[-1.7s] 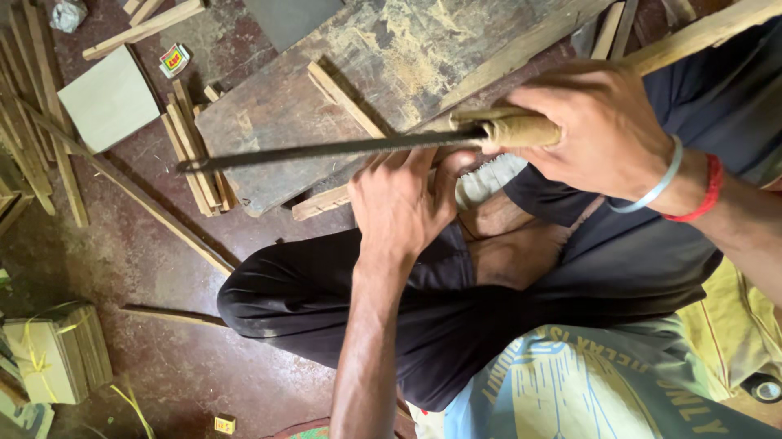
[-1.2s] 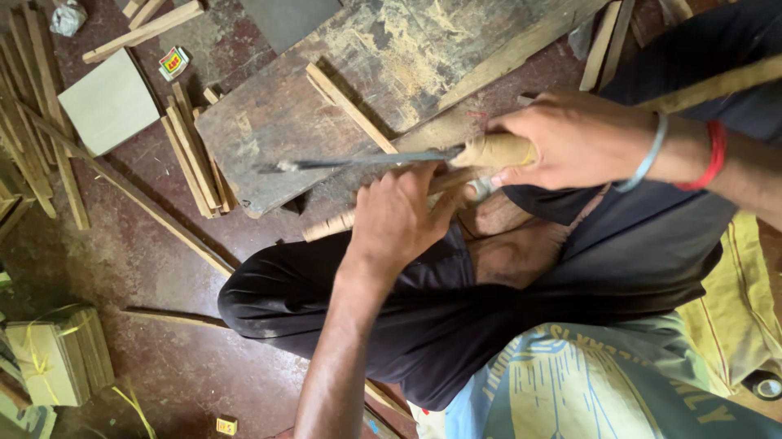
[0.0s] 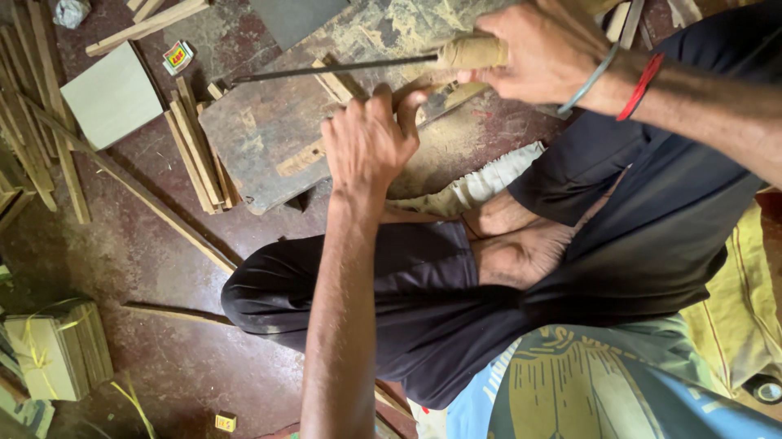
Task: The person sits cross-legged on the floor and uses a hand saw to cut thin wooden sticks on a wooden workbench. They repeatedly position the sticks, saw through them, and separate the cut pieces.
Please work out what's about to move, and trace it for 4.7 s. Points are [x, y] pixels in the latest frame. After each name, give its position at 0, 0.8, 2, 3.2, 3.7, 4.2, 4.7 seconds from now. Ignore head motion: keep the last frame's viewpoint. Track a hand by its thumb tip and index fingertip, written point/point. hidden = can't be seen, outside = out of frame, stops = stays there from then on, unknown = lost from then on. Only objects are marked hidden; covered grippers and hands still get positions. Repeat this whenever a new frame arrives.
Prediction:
hand saw with wrapped handle: [391, 62] [438, 41] [410, 88] [415, 93] [389, 65] [410, 91] [411, 84]
long thin wooden stick: [434, 88] [412, 76] [397, 76] [404, 80] [385, 79] [400, 85] [381, 72]
left hand: [417, 89]/[390, 121] [392, 102]/[373, 87] [384, 93]/[368, 86] [381, 106]/[378, 89] [380, 95]/[377, 91] [373, 94]/[374, 87] [380, 97]/[371, 84]
right hand: [471, 79]/[496, 57] [445, 62]/[452, 26] [440, 115]/[444, 108] [429, 115]/[435, 116] [417, 96]/[430, 106] [419, 103]/[428, 111] [437, 117]/[444, 124]

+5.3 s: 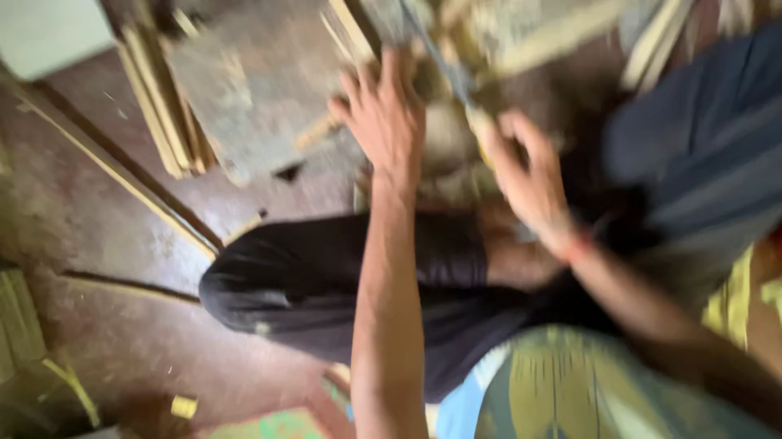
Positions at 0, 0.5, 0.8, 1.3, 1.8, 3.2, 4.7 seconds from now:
hand saw with wrapped handle: [458, 85] [471, 99] [481, 103] [470, 98] [473, 100] [464, 82] [444, 63]
long thin wooden stick: [415, 49] [419, 59] [423, 55] [418, 49] [417, 54] [440, 50] [416, 43]
left hand: [402, 67]/[394, 53] [410, 69]/[393, 61] [408, 75]/[398, 71] [407, 69]/[398, 55] [396, 59]/[400, 63] [395, 53]/[404, 41] [389, 66]/[393, 30]
right hand: [488, 132]/[490, 144] [513, 142]/[514, 130] [512, 146]/[505, 136] [497, 141]/[502, 139] [499, 144]/[505, 141] [465, 85]/[459, 86] [454, 97]/[469, 115]

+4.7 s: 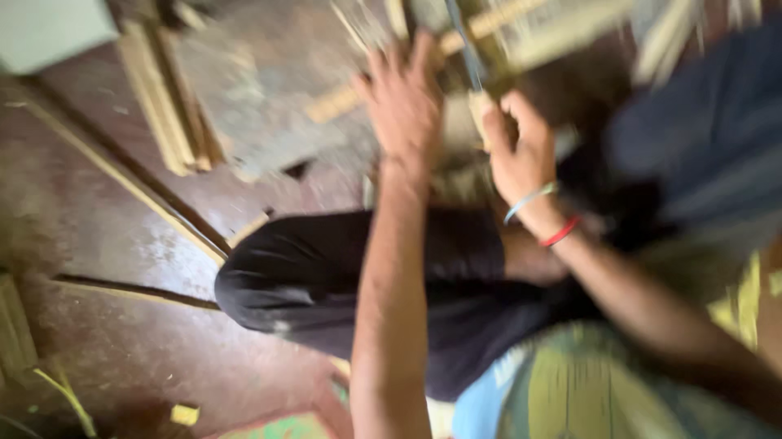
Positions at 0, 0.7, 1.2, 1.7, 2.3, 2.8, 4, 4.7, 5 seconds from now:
hand saw with wrapped handle: [472, 67] [466, 85] [517, 103] [573, 158] [575, 197] [539, 19] outside stops
long thin wooden stick: [442, 46] [429, 47] [372, 94] [441, 164] [422, 207] [370, 105] [399, 59] stops
short pale wooden stick: [397, 17] [397, 17] [397, 17] [397, 17] [397, 17] [397, 17] [421, 56] [419, 54] [414, 52]
left hand: [414, 68]/[421, 32] [426, 82]/[427, 53] [409, 70]/[415, 63] [445, 155]/[449, 136] [404, 182]/[402, 145] [364, 78]/[355, 64] [400, 33]/[391, 18] [401, 38]/[393, 21] [394, 35]/[385, 20]
right hand: [481, 100]/[492, 120] [488, 116]/[497, 130] [539, 158]/[536, 170] [595, 218]/[587, 228] [596, 269]/[588, 261] [497, 86]/[515, 49] [438, 91]/[433, 58] [437, 92]/[431, 61] [435, 109]/[429, 58]

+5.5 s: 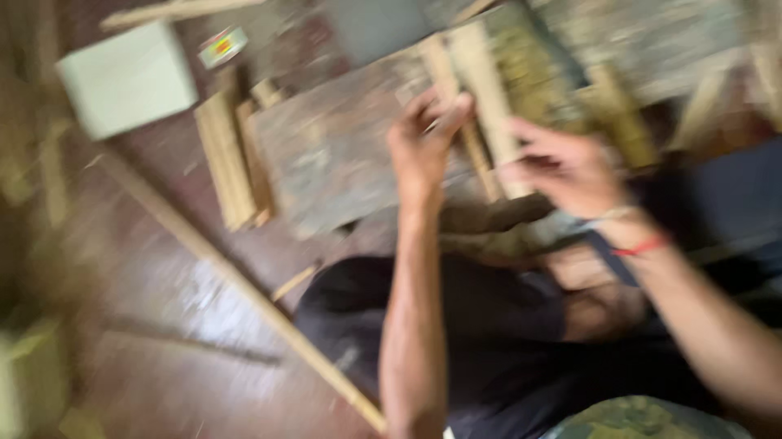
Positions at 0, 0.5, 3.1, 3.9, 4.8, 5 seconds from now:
hand saw with wrapped handle: [572, 71] [572, 71] outside [632, 212] [609, 253] [617, 244]
long thin wooden stick: [462, 119] [199, 111] hidden hidden hidden hidden
short pale wooden stick: [491, 110] [551, 192] [351, 200] hidden outside outside
medium-length wooden stick: hidden hidden outside [577, 195] [538, 233] [591, 247]
left hand: [471, 104]/[457, 90] [210, 102]/[184, 108] [373, 254]/[346, 239] [773, 293]/[726, 235] [650, 273]/[613, 225] [666, 281]/[626, 232]
right hand: [515, 175]/[513, 120] [562, 236]/[550, 186] outside [647, 264]/[605, 270] [603, 303]/[586, 291] [603, 298]/[590, 286]

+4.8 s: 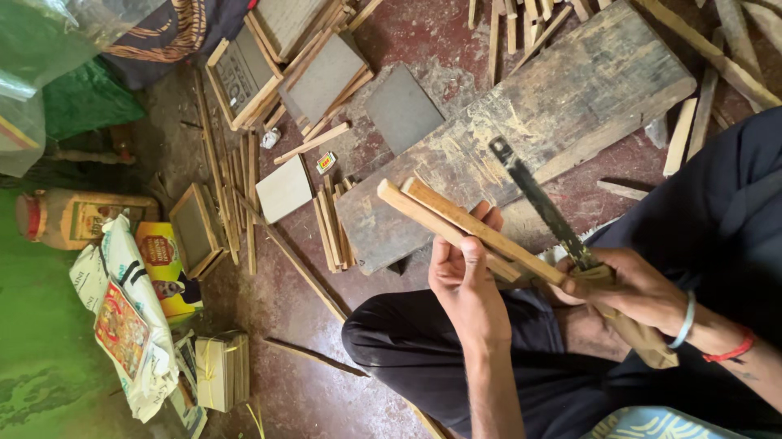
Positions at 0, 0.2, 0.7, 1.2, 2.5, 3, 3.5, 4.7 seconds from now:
hand saw with wrapped handle: [574, 246] [578, 237] [571, 240] [567, 257] [561, 225] [554, 216] [555, 220] [466, 145]
short pale wooden stick: [446, 232] [452, 231] [453, 230] [454, 236] [474, 237] [489, 238] [497, 254] [431, 166]
medium-length wooden stick: [495, 238] [498, 235] [499, 237] [500, 242] [510, 246] [525, 247] [525, 260] [439, 155]
left hand: [473, 236]/[467, 212] [484, 239]/[480, 215] [480, 232]/[473, 210] [480, 240]/[480, 221] [496, 239]/[495, 224] [513, 242]/[513, 227] [457, 225]/[423, 201] [384, 173]/[377, 172]
right hand: [569, 291]/[561, 284] [567, 286]/[560, 279] [554, 284]/[552, 271] [562, 297]/[556, 288] [554, 278]/[544, 253] [551, 269]/[543, 246] [554, 281]/[550, 262] [482, 171]/[486, 141]

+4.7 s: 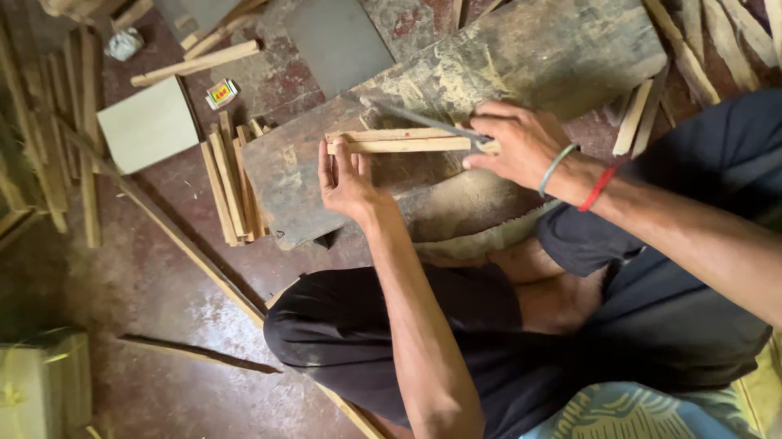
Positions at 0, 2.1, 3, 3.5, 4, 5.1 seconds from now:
hand saw with wrapped handle: [452, 129] [496, 77] hidden hidden hidden [515, 132]
short pale wooden stick: [403, 146] [393, 123] [389, 123] [384, 123] [386, 130] [396, 136]
medium-length wooden stick: [415, 134] [462, 91] [455, 76] [455, 79] [455, 83] [452, 98]
left hand: [338, 144]/[323, 141] [436, 97]/[439, 87] [434, 110]/[431, 90] [428, 99]/[433, 99] [424, 107]/[427, 100] [436, 112]/[436, 97]
right hand: [467, 164]/[475, 129] [479, 95]/[496, 69] [485, 69]/[499, 62] unknown

